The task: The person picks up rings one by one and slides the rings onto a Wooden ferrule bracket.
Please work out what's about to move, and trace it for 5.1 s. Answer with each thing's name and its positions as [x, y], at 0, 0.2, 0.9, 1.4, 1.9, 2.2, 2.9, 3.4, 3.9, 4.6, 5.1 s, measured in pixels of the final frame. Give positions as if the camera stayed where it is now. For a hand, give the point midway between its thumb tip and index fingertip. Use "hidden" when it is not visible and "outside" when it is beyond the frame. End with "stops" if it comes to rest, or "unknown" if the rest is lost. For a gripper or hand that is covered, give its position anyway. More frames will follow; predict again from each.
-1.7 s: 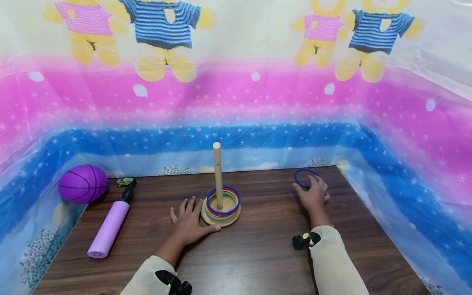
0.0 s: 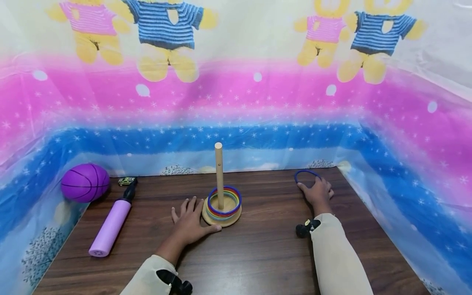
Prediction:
blue plastic ring: [308, 180] [308, 180] [305, 171] [292, 167] [271, 169] [260, 171] [247, 160] [237, 151] [230, 148] [229, 164] [231, 177]
right hand: [300, 178] [301, 178] [300, 171] [289, 168] [270, 170] [259, 172] [247, 163] [237, 154] [230, 150] [230, 164] [231, 175]

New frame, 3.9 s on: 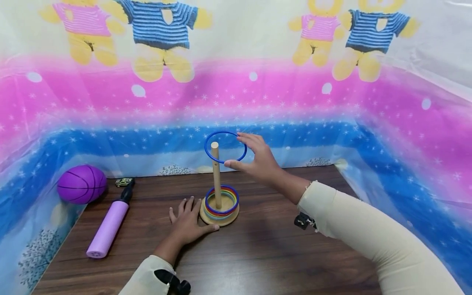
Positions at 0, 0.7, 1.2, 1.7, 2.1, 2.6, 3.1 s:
blue plastic ring: [226, 147] [226, 164] [228, 176] [225, 186] [223, 190] [222, 193] [222, 197]
right hand: [227, 150] [227, 163] [228, 174] [226, 184] [224, 187] [224, 191] [223, 194]

